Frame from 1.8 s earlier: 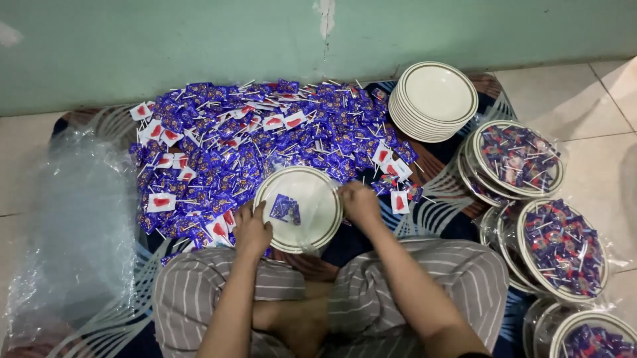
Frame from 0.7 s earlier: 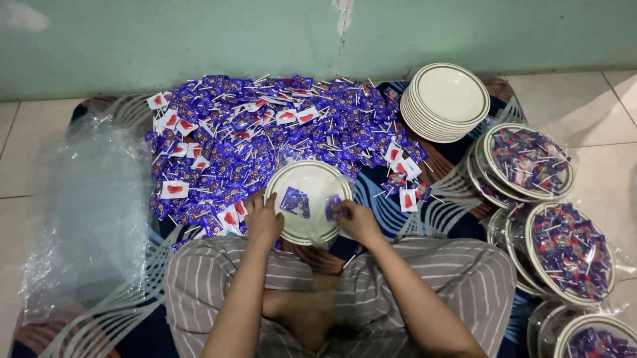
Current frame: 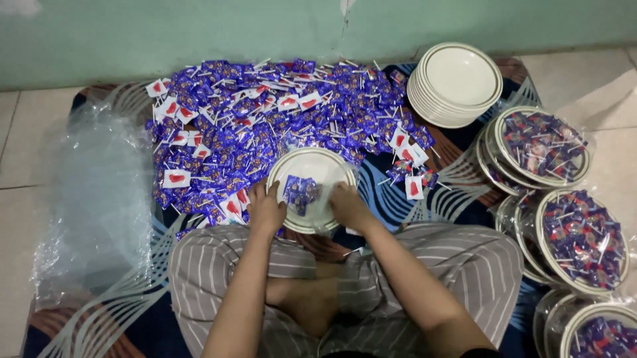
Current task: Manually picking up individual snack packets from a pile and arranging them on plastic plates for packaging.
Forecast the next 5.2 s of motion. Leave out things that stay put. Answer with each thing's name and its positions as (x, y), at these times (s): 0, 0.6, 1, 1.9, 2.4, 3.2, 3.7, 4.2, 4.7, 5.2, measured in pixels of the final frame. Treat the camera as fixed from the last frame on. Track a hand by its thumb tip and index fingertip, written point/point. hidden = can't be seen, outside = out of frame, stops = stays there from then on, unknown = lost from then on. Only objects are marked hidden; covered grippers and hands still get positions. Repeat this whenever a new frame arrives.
purple wrapped lollipop: hidden hidden (394, 173) (329, 207) (331, 182) (313, 164) (308, 172) (301, 176) hidden hidden
purple wrapped lollipop: hidden hidden hidden hidden hidden hidden hidden hidden (360, 155) (374, 185)
right hand: (333, 204)/(333, 207) (355, 235)/(358, 210) (391, 185)/(389, 170) (339, 213)/(329, 204) (332, 200)/(334, 197) (326, 192)/(328, 193) (329, 192)/(325, 184) (330, 199)/(324, 188) (357, 172)/(347, 153) (369, 191)/(372, 184)

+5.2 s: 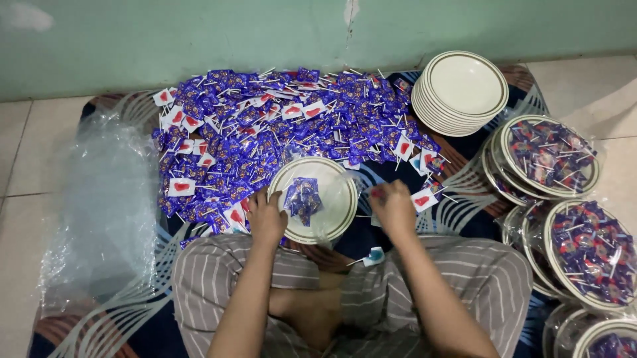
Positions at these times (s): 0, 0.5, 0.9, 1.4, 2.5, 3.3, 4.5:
purple wrapped lollipop: (378, 194) (326, 202) (313, 199) hidden hidden hidden hidden
purple wrapped lollipop: hidden hidden hidden hidden (378, 169) (319, 208) hidden
right hand: (373, 199)/(376, 193) (335, 212)/(337, 210) (333, 215)/(335, 213) (327, 221)/(314, 214) (371, 177)/(375, 161) (325, 227)/(335, 221) (368, 184)/(366, 180)

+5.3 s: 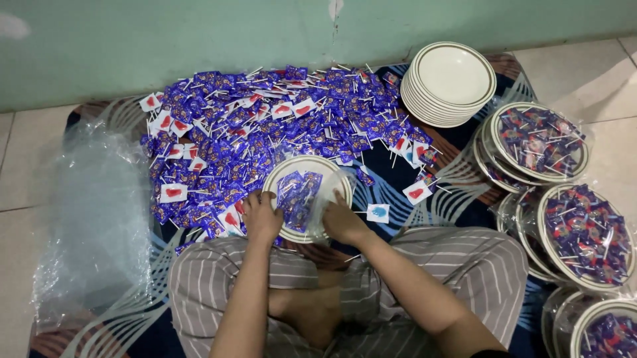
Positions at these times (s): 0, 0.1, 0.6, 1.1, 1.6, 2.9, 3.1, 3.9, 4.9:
purple wrapped lollipop: (365, 178) (365, 178) (365, 173) (340, 208) (318, 206) hidden hidden hidden hidden
purple wrapped lollipop: hidden hidden hidden hidden hidden (383, 173) (374, 179) (322, 213) (322, 213)
right hand: (325, 227)/(325, 223) (324, 219)/(329, 219) (366, 179)/(370, 174) (347, 208)/(341, 206) (328, 212)/(330, 211) (380, 186)/(382, 181) (372, 183)/(375, 189) (346, 193)/(342, 190) (364, 168)/(369, 164)

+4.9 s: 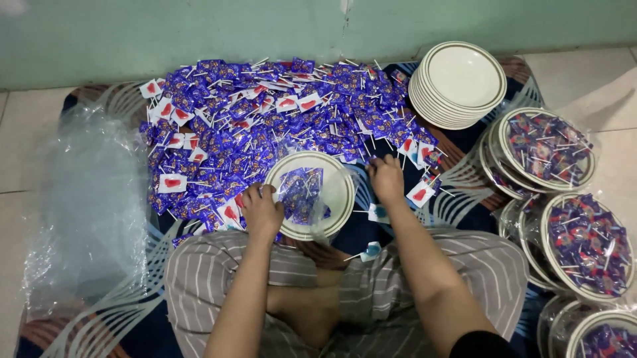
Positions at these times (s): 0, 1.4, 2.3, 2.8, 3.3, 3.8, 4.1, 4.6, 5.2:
purple wrapped lollipop: (371, 166) (319, 202) hidden hidden hidden hidden hidden hidden hidden
purple wrapped lollipop: hidden hidden (356, 146) (379, 172) (373, 177) (328, 196) (320, 188) hidden hidden
purple wrapped lollipop: hidden hidden hidden (353, 160) (353, 160) (353, 160) (353, 160) (352, 159) (379, 187)
right hand: (367, 166)/(372, 162) (324, 219)/(327, 215) (355, 154)/(350, 140) (371, 177)/(379, 174) (367, 173)/(376, 168) (330, 201)/(330, 190) (325, 207)/(331, 206) (360, 164)/(345, 151) (372, 192)/(382, 185)

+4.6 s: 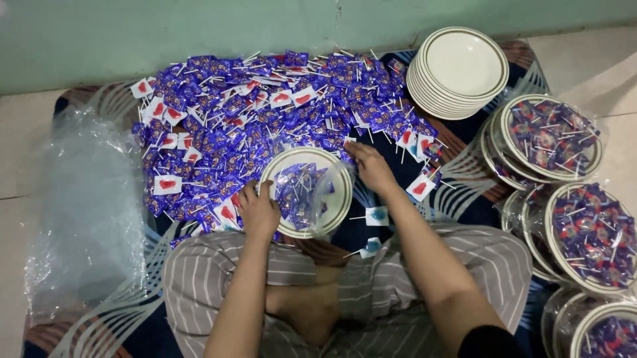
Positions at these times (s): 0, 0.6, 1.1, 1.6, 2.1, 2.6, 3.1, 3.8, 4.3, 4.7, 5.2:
purple wrapped lollipop: (349, 155) (378, 182) (340, 214) (325, 200) hidden hidden hidden hidden hidden hidden hidden
lollipop in purple and white wrapper: hidden (359, 146) (359, 146) (359, 146) (357, 144) (368, 171) (348, 196) (325, 189) hidden hidden hidden
purple wrapped lollipop: hidden hidden hidden hidden hidden hidden hidden hidden hidden (372, 142) (360, 156)
right hand: (358, 161)/(343, 148) (372, 188)/(382, 181) (332, 212)/(337, 198) (328, 210)/(328, 202) (361, 158)/(357, 150) (368, 176)/(371, 167) (350, 196)/(347, 189) (327, 201)/(329, 192) (361, 164)/(355, 163) (368, 148)/(372, 144) (364, 179)/(365, 184)

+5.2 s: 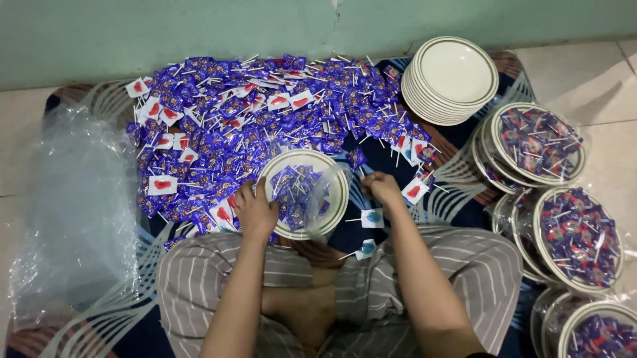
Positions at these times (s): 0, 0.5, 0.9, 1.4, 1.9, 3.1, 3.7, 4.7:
purple wrapped lollipop: (356, 157) (351, 166) (371, 178) (319, 189) (307, 189) hidden hidden hidden
purple wrapped lollipop: hidden hidden hidden hidden hidden (338, 146) (379, 174) (310, 181)
right hand: (360, 180)/(361, 185) (356, 176)/(346, 155) (362, 179)/(376, 162) (320, 198)/(322, 185) (320, 218)/(322, 219) (340, 156)/(336, 142) (376, 178)/(372, 172) (314, 220)/(325, 219)

